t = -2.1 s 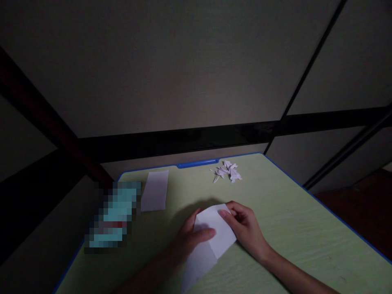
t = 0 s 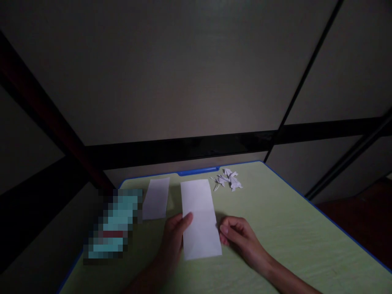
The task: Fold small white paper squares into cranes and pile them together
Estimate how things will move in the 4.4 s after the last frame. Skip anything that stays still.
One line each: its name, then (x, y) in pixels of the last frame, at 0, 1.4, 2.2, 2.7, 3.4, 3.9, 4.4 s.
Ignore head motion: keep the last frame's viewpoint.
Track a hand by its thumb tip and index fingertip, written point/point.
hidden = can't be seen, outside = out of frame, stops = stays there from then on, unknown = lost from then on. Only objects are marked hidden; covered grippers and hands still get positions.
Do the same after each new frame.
white paper sheet with fold creases: (200, 220) (209, 229) (208, 215) (211, 220) (213, 223) (215, 227) (208, 224)
left hand: (195, 215)/(196, 225) (201, 219)/(202, 218) (208, 224)/(207, 229) (202, 227)/(192, 201) (207, 226)/(210, 220) (207, 227)/(210, 224) unknown
right hand: (219, 226)/(225, 242) (220, 231)/(216, 222) (220, 225)/(231, 226) (218, 228)/(214, 220) (222, 223)/(223, 201) (223, 217)/(225, 219) (221, 238)/(221, 237)

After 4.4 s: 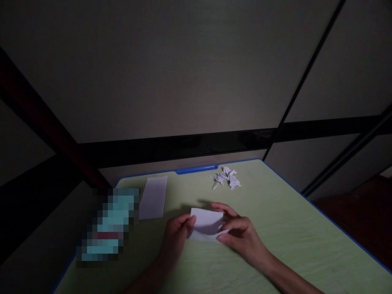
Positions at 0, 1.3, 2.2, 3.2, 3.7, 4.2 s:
white paper sheet with fold creases: (206, 225) (214, 229) (213, 231) (213, 230) (219, 244) (214, 226)
right hand: (220, 238)/(220, 238) (220, 218)/(226, 230) (220, 217)/(221, 214) (222, 216)/(220, 222) (217, 223)/(219, 221) (220, 218)/(223, 228)

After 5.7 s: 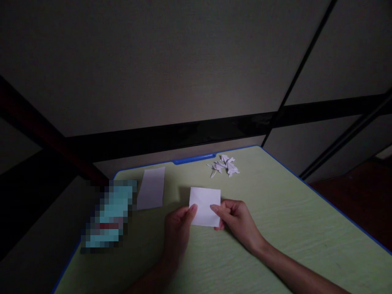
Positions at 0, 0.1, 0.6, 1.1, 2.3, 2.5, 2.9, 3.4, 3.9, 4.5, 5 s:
white paper sheet with fold creases: (205, 207) (205, 207) (201, 202) (202, 203) (212, 197) (213, 201) (209, 203) (210, 205) (209, 217) (212, 208) (205, 202)
left hand: (198, 206)/(198, 221) (197, 206)/(195, 221) (193, 205)/(195, 216) (192, 204)/(195, 215) (212, 216)/(211, 229) (212, 217)/(208, 231) (206, 217)/(202, 233) (209, 220)/(210, 233) (211, 236)/(216, 238) (210, 222)/(212, 234) (205, 217)/(205, 228)
right hand: (212, 205)/(220, 222) (211, 211)/(218, 219) (213, 208)/(217, 224) (212, 212)/(222, 228) (211, 213)/(221, 223) (212, 220)/(212, 225) (228, 214)/(231, 220) (215, 218)/(219, 232) (216, 234)/(218, 247) (218, 226)/(221, 236) (237, 211)/(241, 218)

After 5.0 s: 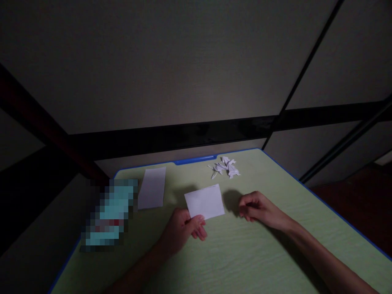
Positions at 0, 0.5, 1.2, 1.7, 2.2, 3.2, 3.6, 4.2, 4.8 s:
white paper sheet with fold creases: (205, 203) (210, 208) (213, 221) (209, 218) (209, 224) (218, 228) stops
left hand: (205, 218)/(205, 229) (208, 222)/(206, 233) (202, 210)/(196, 223) (199, 206)/(193, 221) (204, 215)/(196, 227) (212, 220)/(212, 237) (212, 224)/(208, 237) (211, 222)/(206, 237) (211, 222)/(203, 237)
right hand: (237, 213)/(241, 220) (231, 219)/(221, 191) (223, 233)/(212, 232) (236, 206)/(235, 194) (224, 230)/(222, 229) (215, 220)/(221, 225) (214, 220)/(218, 228) stops

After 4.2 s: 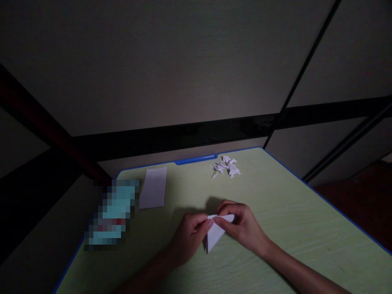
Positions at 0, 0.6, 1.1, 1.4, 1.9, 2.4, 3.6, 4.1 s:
white paper sheet with fold creases: (216, 229) (215, 228) (210, 221) (210, 218) (211, 216) (208, 213) stops
left hand: (212, 220)/(207, 236) (212, 220)/(204, 235) (205, 215)/(202, 233) (204, 218)/(203, 235) (205, 212)/(205, 229) (204, 206)/(211, 208) (204, 209)/(203, 224) (202, 207)/(199, 222)
right hand: (215, 218)/(218, 226) (214, 218)/(217, 226) (218, 213)/(221, 217) (220, 207)/(221, 198) (221, 206)/(222, 210) (220, 207)/(221, 208) (213, 211)/(215, 215) (218, 204)/(213, 215)

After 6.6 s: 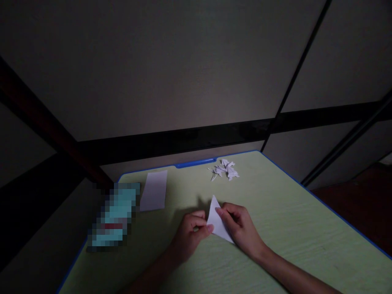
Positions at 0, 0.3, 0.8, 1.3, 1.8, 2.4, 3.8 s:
white paper sheet with fold creases: (218, 221) (214, 216) (210, 212) (204, 206) (202, 204) (206, 208) (203, 231)
left hand: (217, 226)/(216, 241) (211, 219)/(210, 235) (209, 216)/(209, 232) (204, 211)/(205, 225) (201, 210)/(203, 222) (206, 214)/(209, 226) (193, 203)/(203, 214)
right hand: (217, 209)/(226, 225) (216, 213)/(223, 228) (214, 208)/(225, 224) (214, 209)/(228, 225) (214, 209)/(227, 225) (215, 211)/(218, 216) (212, 224)/(219, 226)

